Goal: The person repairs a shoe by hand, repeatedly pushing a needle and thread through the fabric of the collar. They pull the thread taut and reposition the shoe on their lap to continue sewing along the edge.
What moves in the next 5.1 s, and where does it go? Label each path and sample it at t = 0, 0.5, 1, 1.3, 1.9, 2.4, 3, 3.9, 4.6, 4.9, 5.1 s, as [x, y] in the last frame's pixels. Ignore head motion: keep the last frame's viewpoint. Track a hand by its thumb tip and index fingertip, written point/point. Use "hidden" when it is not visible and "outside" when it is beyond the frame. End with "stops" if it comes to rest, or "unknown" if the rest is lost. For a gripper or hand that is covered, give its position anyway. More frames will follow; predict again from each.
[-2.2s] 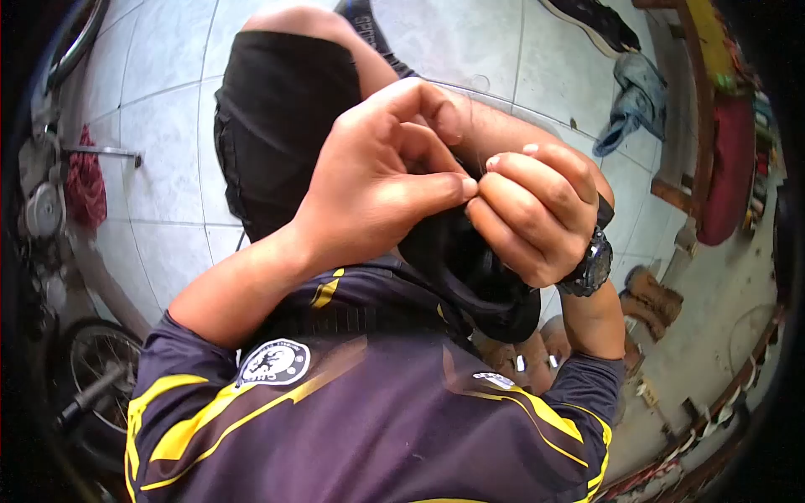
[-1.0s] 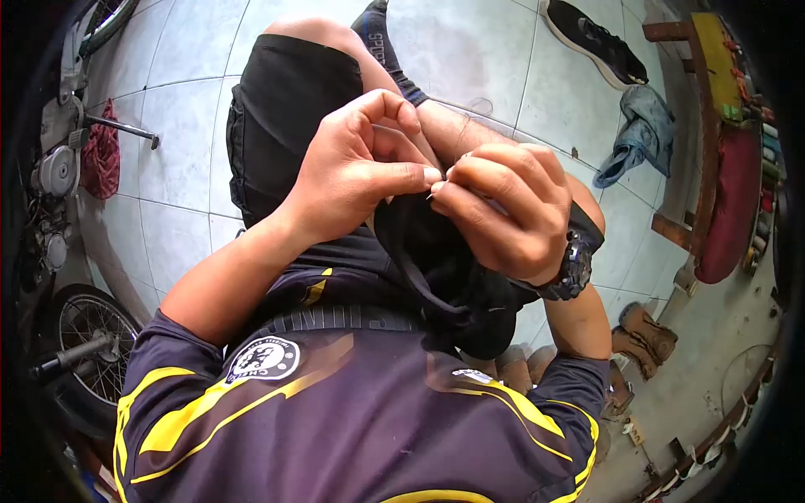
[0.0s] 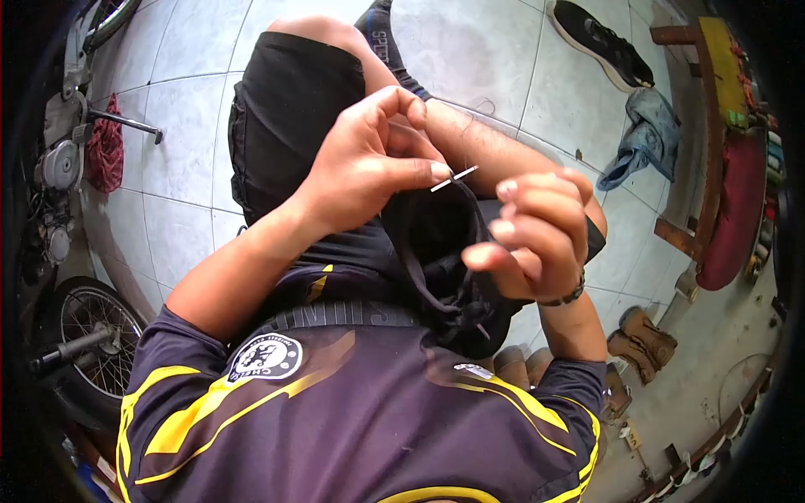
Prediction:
black sneaker with white sole: [447, 262] [448, 265] [447, 244] [460, 257] [462, 245] [466, 257] [461, 275] [451, 190] [461, 177] [442, 198] [447, 194]
sewing needle with black thread: [454, 179] [459, 181] [464, 184] [460, 187] [448, 194] [458, 199] [447, 227] hidden hidden [462, 95] [459, 101]
left hand: [439, 167]/[418, 122] [449, 179]/[443, 127] [455, 179]/[441, 135] [451, 176]/[437, 127] [463, 175]/[443, 126] [464, 183]/[449, 128] [465, 209]/[439, 160] [466, 89]/[480, 47] [473, 95]/[475, 57] [471, 85]/[466, 61] [469, 85]/[463, 57]
right hand: [473, 249]/[492, 225] [463, 191]/[464, 179] [443, 300]/[436, 310] [490, 199]/[500, 176] [480, 185]/[482, 171] [494, 184]/[496, 180] [481, 215]/[483, 199] [478, 103]/[486, 89] [471, 100]/[479, 92] [426, 155]/[447, 148] [473, 115]/[515, 85]

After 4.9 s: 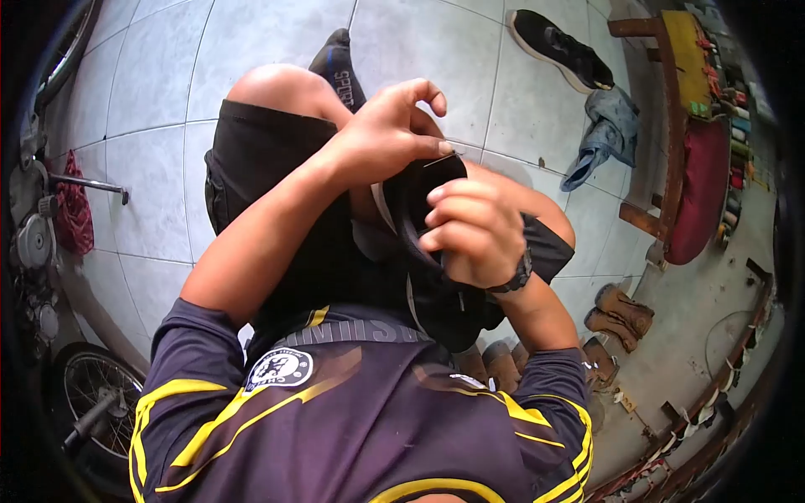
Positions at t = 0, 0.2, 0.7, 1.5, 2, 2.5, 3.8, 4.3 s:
black sneaker with white sole: [430, 262] [434, 257] [426, 257] [424, 243] [428, 248] [425, 259] [433, 241] [441, 249]
sewing needle with black thread: [440, 158] [438, 167] [431, 169] [419, 174] [417, 182] [425, 173] [424, 201] [625, 329]
left hand: [448, 148]/[441, 120] [448, 152]/[439, 118] [439, 162]/[437, 122] [440, 158]/[435, 124] [441, 163]/[440, 124] [442, 161]/[432, 124] [448, 168]/[438, 137] [448, 161]/[442, 131]
right hand: [418, 239]/[438, 234] [462, 210]/[501, 182] [448, 180]/[444, 174] [432, 202]/[438, 170] [441, 177]/[443, 164] [430, 233]/[418, 221] [444, 196]/[436, 186] [577, 333]/[602, 319]

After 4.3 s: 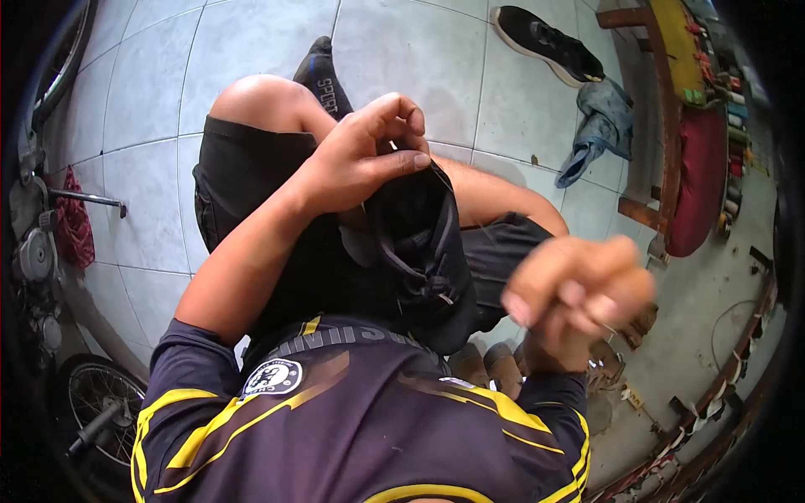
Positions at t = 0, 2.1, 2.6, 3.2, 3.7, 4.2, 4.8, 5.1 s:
black sneaker with white sole: [421, 251] hidden [445, 235] [439, 213] [436, 200] [433, 199] [432, 194] [428, 190]
sewing needle with black thread: [611, 331] hidden hidden hidden hidden hidden [456, 149] [453, 150]

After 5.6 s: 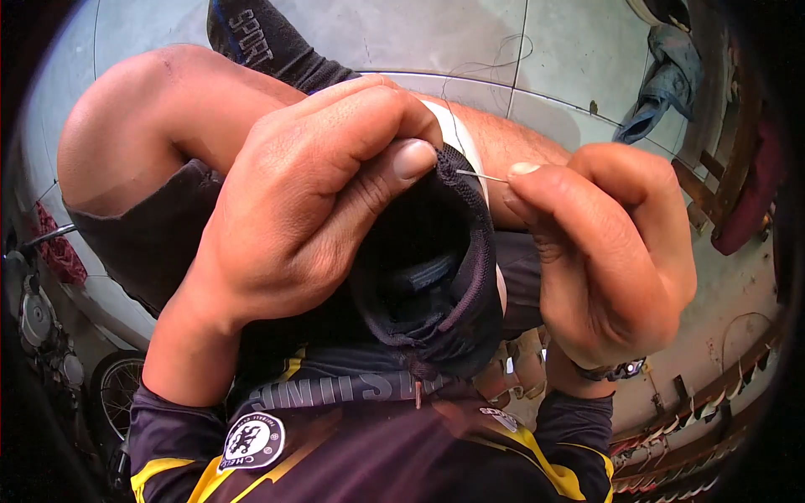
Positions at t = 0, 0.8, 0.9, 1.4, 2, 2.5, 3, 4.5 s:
black sneaker with white sole: [428, 264] [418, 258] [418, 259] [413, 269] [423, 275] [415, 276] stops
sewing needle with black thread: [483, 176] [468, 170] [464, 167] [455, 168] [460, 180] [449, 180] [437, 196] [457, 183]
left hand: [422, 159]/[414, 153] [420, 160]/[406, 152] [420, 160]/[408, 150] [420, 171]/[412, 158] [418, 181]/[423, 165] [403, 181]/[413, 164] [419, 184]/[409, 167] [404, 175]/[400, 161]
right hand: [520, 205]/[534, 172] [518, 231]/[523, 158] [515, 240]/[516, 148] [500, 156]/[487, 132] [472, 180]/[474, 161] [465, 185]/[464, 163] [460, 190]/[458, 170] [489, 217]/[503, 151]

